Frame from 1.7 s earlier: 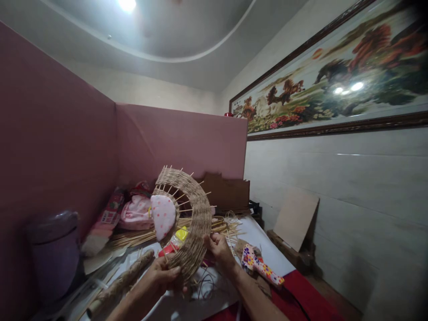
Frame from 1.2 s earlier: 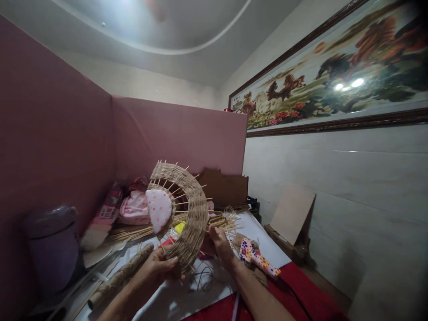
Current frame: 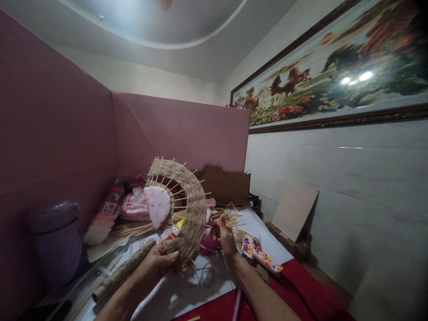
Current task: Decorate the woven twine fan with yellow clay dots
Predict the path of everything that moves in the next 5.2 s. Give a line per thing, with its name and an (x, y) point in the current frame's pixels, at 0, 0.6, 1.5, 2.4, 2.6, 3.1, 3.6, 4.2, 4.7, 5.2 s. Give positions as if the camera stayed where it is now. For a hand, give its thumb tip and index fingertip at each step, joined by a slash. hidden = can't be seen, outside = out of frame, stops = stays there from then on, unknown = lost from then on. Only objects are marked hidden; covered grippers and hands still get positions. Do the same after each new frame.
woven twine fan: (179, 210) (172, 207) (172, 221) stops
left hand: (181, 253)/(189, 244) (178, 248)/(184, 241) (179, 249)/(184, 241) (179, 251)/(183, 242) (177, 252)/(180, 241) (176, 248)/(178, 238) (176, 250)/(177, 239) (178, 254)/(179, 240) stops
right hand: (222, 215)/(208, 229) (199, 238)/(197, 240) (199, 239)/(200, 245) (202, 238)/(202, 243) (204, 239)/(203, 242) (201, 251)/(203, 253) (201, 247)/(203, 249) (203, 241)/(201, 239) (202, 237)/(200, 237) (202, 236)/(202, 239)

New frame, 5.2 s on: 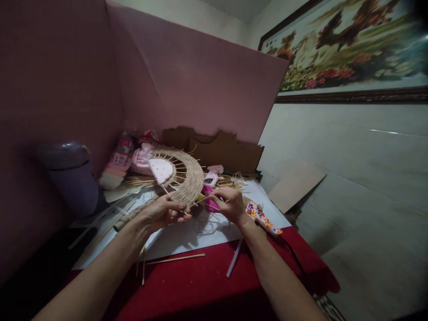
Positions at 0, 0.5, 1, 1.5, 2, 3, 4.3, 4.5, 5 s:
blue thread snips: hidden hidden (224, 206) (224, 206) (224, 201) (212, 201) (190, 214) stops
loose length of twine: (207, 225) (206, 227) (206, 230) (190, 273) stops
right hand: (210, 195)/(209, 197) (213, 221)/(216, 220) (221, 256)/(219, 253) (225, 209)/(225, 204) (231, 209)/(228, 201) (219, 205)/(217, 211) (197, 218)/(196, 215) (197, 218)/(196, 214) (198, 217)/(197, 217)

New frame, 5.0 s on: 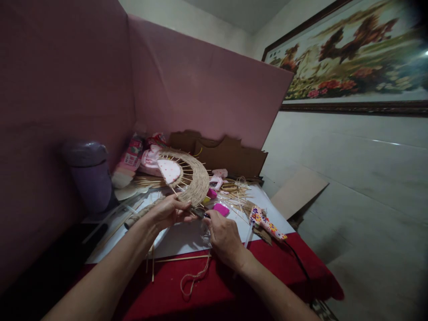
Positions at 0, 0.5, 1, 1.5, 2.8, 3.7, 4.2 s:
blue thread snips: (201, 213) (202, 213) (202, 213) (203, 212) (227, 201) (232, 210) (232, 210)
right hand: (206, 218)/(205, 219) (207, 217)/(204, 223) (207, 217)/(204, 224) (203, 216)/(200, 220) (228, 206)/(227, 198) (260, 224)/(262, 211) (261, 223)/(269, 213)

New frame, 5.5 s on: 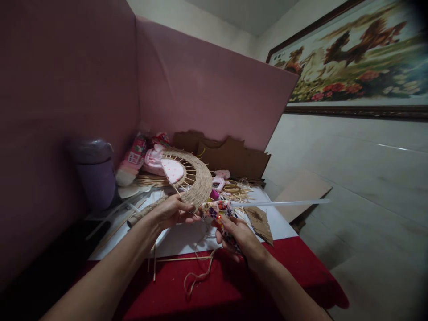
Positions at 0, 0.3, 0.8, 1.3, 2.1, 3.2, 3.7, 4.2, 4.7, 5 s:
right hand: (222, 214)/(219, 239) (221, 215)/(219, 241) (219, 217)/(217, 238) (222, 216)/(221, 238) (221, 218)/(219, 244) (221, 218)/(218, 244) (220, 220)/(214, 238) (221, 221)/(214, 237) (222, 221)/(213, 231) (223, 220)/(213, 231)

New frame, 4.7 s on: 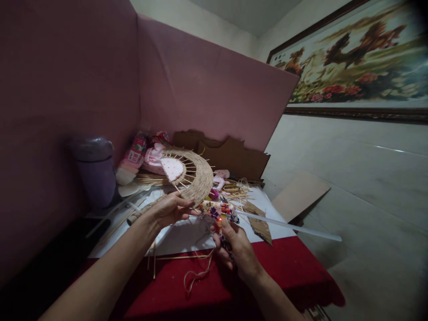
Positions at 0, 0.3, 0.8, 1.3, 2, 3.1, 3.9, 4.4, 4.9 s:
floral hot glue gun: (219, 213) (219, 214) (219, 215) (220, 215) (219, 215) (221, 214) (256, 208) (258, 219) (263, 224)
right hand: (222, 219)/(213, 230) (223, 218)/(212, 229) (223, 219)/(212, 229) (225, 220)/(212, 229) (228, 219)/(212, 227) (225, 219)/(214, 229) (255, 213)/(247, 223) (261, 223)/(259, 214) (204, 211)/(200, 213)

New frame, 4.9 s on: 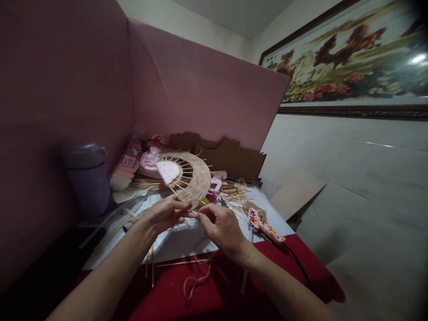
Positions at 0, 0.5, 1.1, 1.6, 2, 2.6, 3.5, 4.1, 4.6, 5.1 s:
right hand: (202, 214)/(198, 217) (199, 211)/(197, 216) (200, 209)/(199, 213) (200, 209)/(199, 212) (199, 209)/(199, 212) (215, 197)/(211, 199) (210, 204)/(208, 191) (208, 207)/(205, 194) stops

